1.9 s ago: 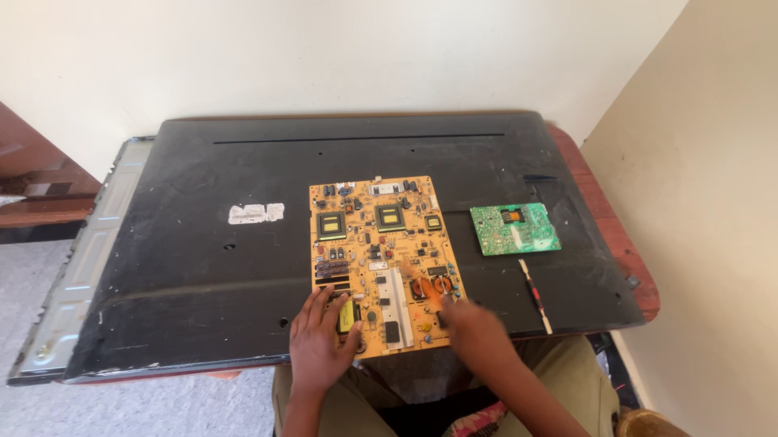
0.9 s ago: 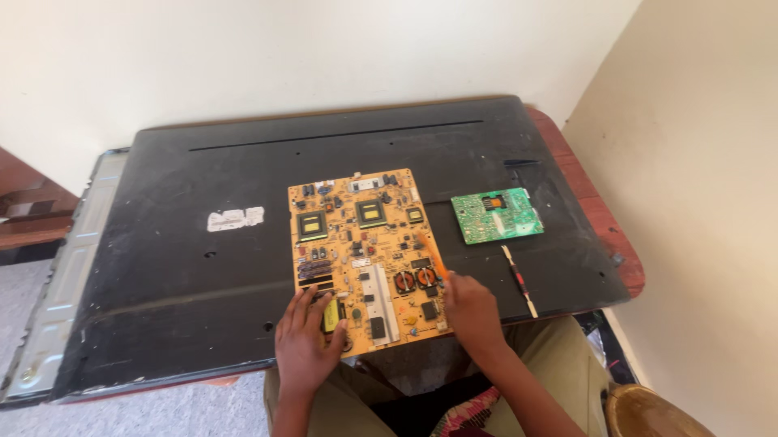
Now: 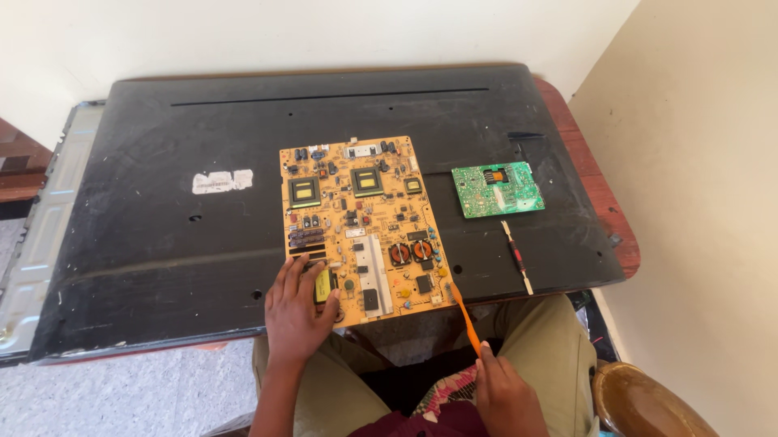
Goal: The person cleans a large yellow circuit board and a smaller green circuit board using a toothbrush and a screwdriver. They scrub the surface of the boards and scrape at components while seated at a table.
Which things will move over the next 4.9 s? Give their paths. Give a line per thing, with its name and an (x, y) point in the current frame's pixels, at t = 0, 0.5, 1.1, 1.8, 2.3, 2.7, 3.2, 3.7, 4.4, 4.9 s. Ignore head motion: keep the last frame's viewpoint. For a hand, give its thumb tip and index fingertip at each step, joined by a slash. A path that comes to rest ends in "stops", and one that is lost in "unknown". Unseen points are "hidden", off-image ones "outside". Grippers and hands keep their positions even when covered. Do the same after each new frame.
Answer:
orange toothbrush: (469, 325) (461, 335) (454, 333) (404, 283) (396, 264) (406, 299) (422, 309) (449, 316) (432, 305) (444, 344)
right hand: (478, 369)/(483, 344) (471, 378)/(476, 352) (459, 381)/(467, 354) (409, 311)/(414, 292) (406, 303)/(414, 277) (423, 344)/(419, 309) (440, 345)/(438, 312) (473, 349)/(465, 319) (443, 356)/(446, 313) (461, 384)/(458, 356)

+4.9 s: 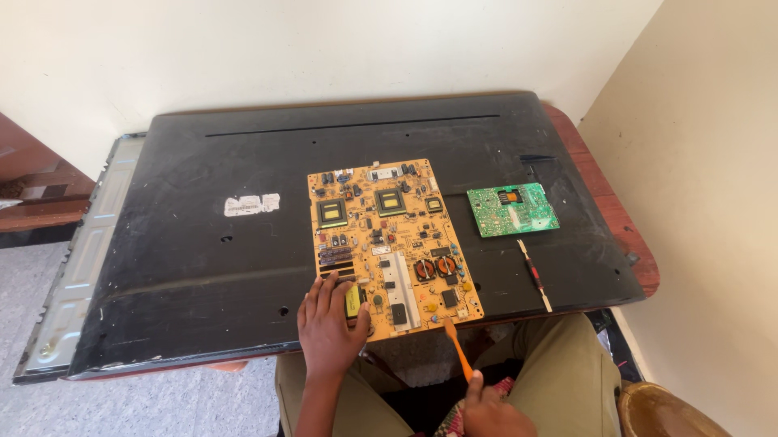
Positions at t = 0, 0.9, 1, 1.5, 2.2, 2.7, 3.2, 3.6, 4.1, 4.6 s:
orange toothbrush: (463, 359) (429, 343) (420, 329) (423, 325) (398, 313) (378, 326) (390, 321) (365, 333) (383, 323) (384, 312)
left hand: (363, 304)/(347, 283) (362, 317)/(330, 275) (354, 332)/(321, 286) (347, 350)/(321, 312) (349, 351)/(313, 308) (350, 352)/(312, 306) (352, 350)/(313, 305) (349, 350)/(315, 305) (345, 346)/(311, 306) (345, 346)/(328, 314)
right hand: (482, 401)/(478, 372) (455, 366)/(443, 340) (451, 352)/(436, 329) (458, 337)/(441, 321) (420, 320)/(398, 310) (409, 328)/(378, 318) (414, 316)/(396, 311) (406, 331)/(383, 323) (412, 326)/(393, 315) (410, 316)/(395, 307)

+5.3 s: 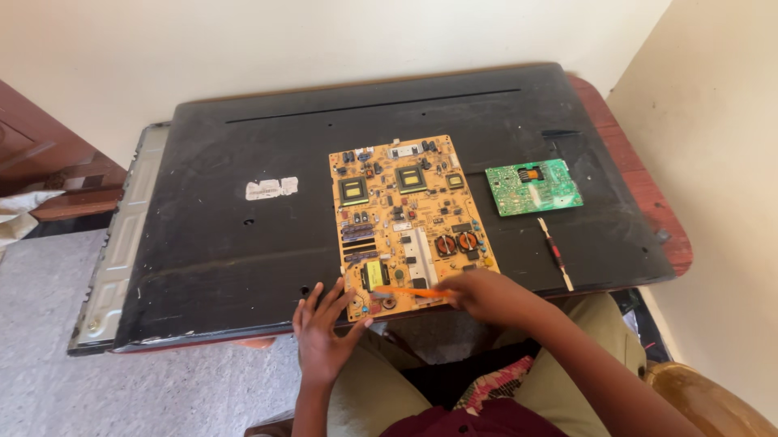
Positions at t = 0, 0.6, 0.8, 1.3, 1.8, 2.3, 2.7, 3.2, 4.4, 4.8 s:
orange toothbrush: (423, 293) (428, 330) (419, 323) (422, 316) (398, 315) (385, 304) (384, 314) (377, 276) (411, 245) (416, 247)
left hand: (371, 322)/(353, 292) (366, 316)/(349, 287) (367, 317)/(350, 288) (371, 320)/(352, 289) (370, 320)/(342, 284) (370, 320)/(313, 277) (371, 318)/(320, 265) (369, 320)/(312, 251) (369, 326)/(345, 262) (369, 324)/(344, 262)
right hand: (451, 303)/(437, 288) (450, 366)/(440, 334) (440, 357)/(433, 327) (449, 352)/(437, 319) (424, 339)/(409, 315) (404, 326)/(401, 323) (409, 337)/(397, 313) (400, 297)/(378, 270) (443, 255)/(418, 244) (444, 255)/(421, 244)

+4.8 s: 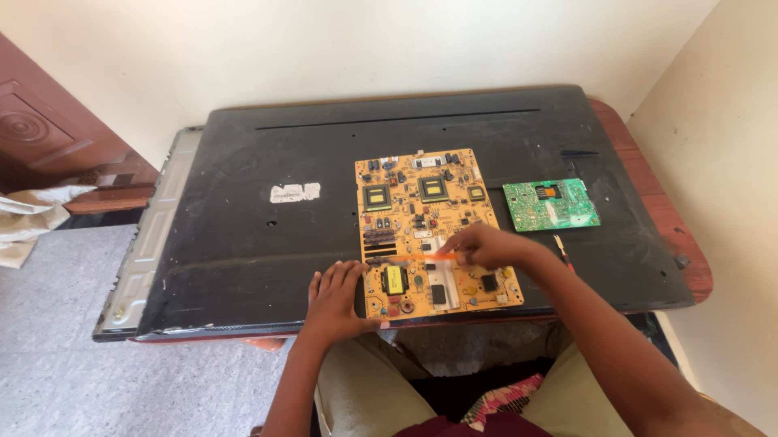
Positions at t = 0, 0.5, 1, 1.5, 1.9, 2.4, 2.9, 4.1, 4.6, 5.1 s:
orange toothbrush: (433, 256) (443, 253) (424, 277) (421, 263) (423, 277) (427, 270) (441, 265) (460, 288) (454, 284) (471, 279)
left hand: (382, 328)/(361, 265) (382, 326)/(360, 262) (405, 273)/(385, 232) (400, 273)/(384, 234) (400, 271)/(383, 233) (401, 271)/(383, 232) (399, 270)/(383, 231) (389, 261)/(382, 233) stops
right hand: (460, 266)/(438, 253) (468, 271)/(447, 256) (437, 318)/(433, 280) (436, 311)/(430, 271) (429, 322)/(429, 277) (435, 319)/(439, 279) (466, 291)/(445, 263) (491, 295)/(474, 282) (491, 285)/(468, 278) (507, 282)/(485, 271)

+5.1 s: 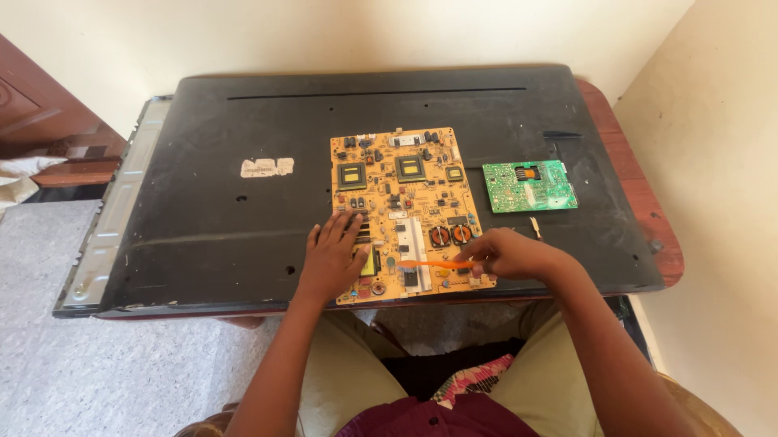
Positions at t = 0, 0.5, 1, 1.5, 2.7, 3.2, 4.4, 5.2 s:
orange toothbrush: (446, 265) (453, 248) (424, 272) (424, 251) (444, 246) (443, 285) (464, 301) (462, 305)
left hand: (364, 247)/(357, 216) (390, 268)/(391, 250) (421, 290)/(388, 231) (419, 297)/(377, 242) (404, 310)/(377, 240) (410, 300)/(385, 240) (419, 264)/(389, 241) (425, 263)/(387, 240)
right hand: (482, 268)/(461, 256) (474, 272)/(462, 250) (437, 323)/(431, 275) (423, 292)/(430, 259) (479, 247)/(445, 236) (476, 325)/(446, 289) (481, 343)/(477, 310) (480, 358)/(472, 307)

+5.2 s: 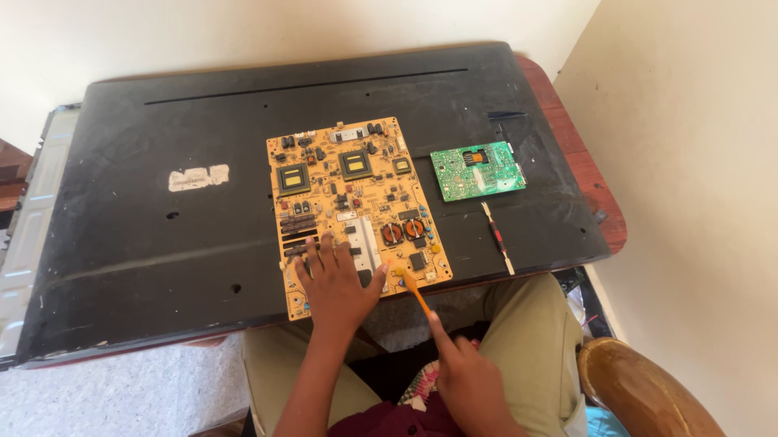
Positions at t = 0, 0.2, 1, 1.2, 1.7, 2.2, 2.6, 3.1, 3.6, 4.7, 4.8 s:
orange toothbrush: (423, 305) (440, 299) (442, 272) (444, 286) (448, 264) (436, 241) (424, 262) (425, 260) (437, 265) (404, 269) (426, 256)
right hand: (445, 356)/(433, 307) (460, 361)/(454, 308) (457, 312)/(449, 277) (462, 325)/(453, 291) (461, 297)/(456, 271) (446, 266)/(444, 244) (440, 293)/(432, 267) (437, 292)/(432, 266) (446, 304)/(443, 276) (424, 299)/(411, 269) (439, 288)/(432, 257)

